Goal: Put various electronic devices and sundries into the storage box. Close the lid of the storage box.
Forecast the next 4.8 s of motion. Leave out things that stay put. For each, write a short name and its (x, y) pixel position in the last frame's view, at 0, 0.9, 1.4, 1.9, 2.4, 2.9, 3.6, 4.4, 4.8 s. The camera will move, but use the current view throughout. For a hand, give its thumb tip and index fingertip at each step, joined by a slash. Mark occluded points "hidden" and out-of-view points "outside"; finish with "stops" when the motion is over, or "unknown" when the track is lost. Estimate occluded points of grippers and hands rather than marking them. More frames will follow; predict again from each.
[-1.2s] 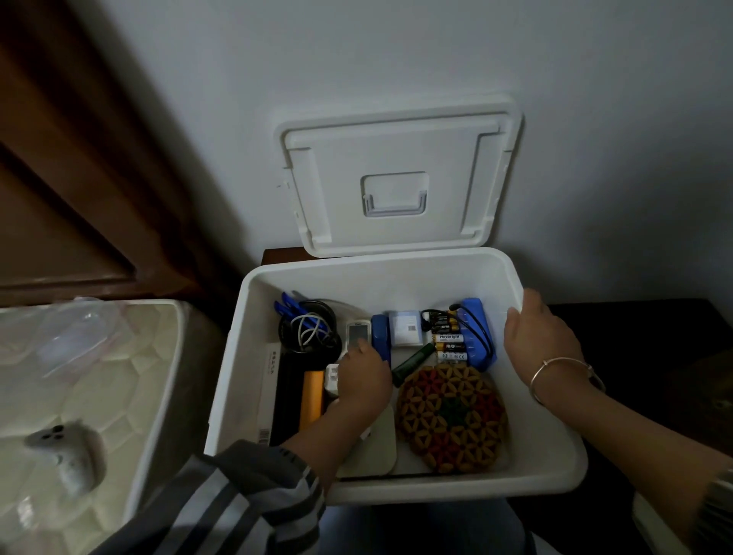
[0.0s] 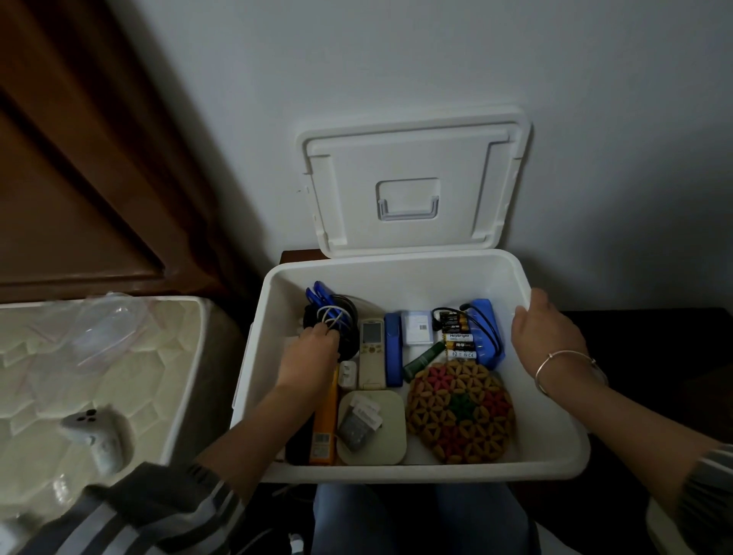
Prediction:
white plastic storage box: (407, 366) (417, 339) (417, 381) stops
white box lid with grey handle: (410, 189) (410, 189) (410, 189) (411, 189) (415, 181) (384, 118) (396, 346) (402, 339) (403, 337)
left hand: (336, 346)/(339, 336) (258, 366)/(260, 370) (255, 273)/(248, 274) (314, 204)/(294, 200) (327, 208)/(320, 188) (192, 170)/(165, 94) (232, 375)/(250, 367) (256, 357)/(249, 331) (258, 338)/(239, 307)
right hand: (524, 308)/(534, 305) (515, 291)/(525, 296) (514, 227)/(533, 218) (493, 198)/(515, 187) (498, 198)/(514, 181) (578, 152)/(611, 82) (570, 351)/(573, 308) (542, 339)/(541, 314) (511, 300)/(541, 281)

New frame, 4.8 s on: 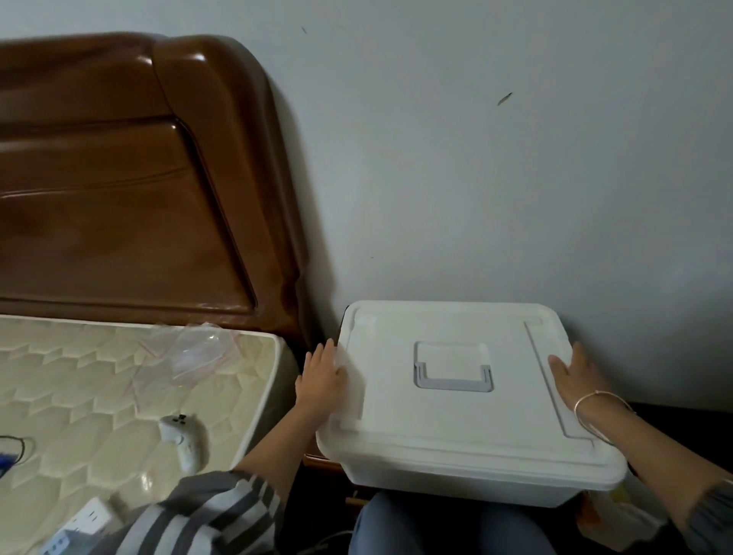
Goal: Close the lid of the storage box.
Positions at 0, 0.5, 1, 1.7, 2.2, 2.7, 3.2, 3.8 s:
white plastic storage box: (460, 486) (460, 486) (460, 486) (460, 486) (460, 486) (460, 486) (454, 492) (450, 450)
white box lid with grey handle: (458, 378) (458, 379) (458, 376) (459, 377) (457, 376) (456, 377) (456, 375) (457, 339)
left hand: (338, 363)/(325, 337) (362, 342)/(349, 320) (347, 340)/(326, 356) (339, 352)/(333, 348) (333, 355)/(336, 349) (332, 358)/(334, 350) (339, 372)/(343, 375) (351, 335)/(351, 346)
right hand: (553, 358)/(579, 346) (554, 357)/(574, 352) (559, 354)/(586, 374) (559, 354)/(584, 378) (564, 351)/(588, 367) (564, 350)/(585, 356) (576, 392)/(580, 359) (567, 352)/(567, 329)

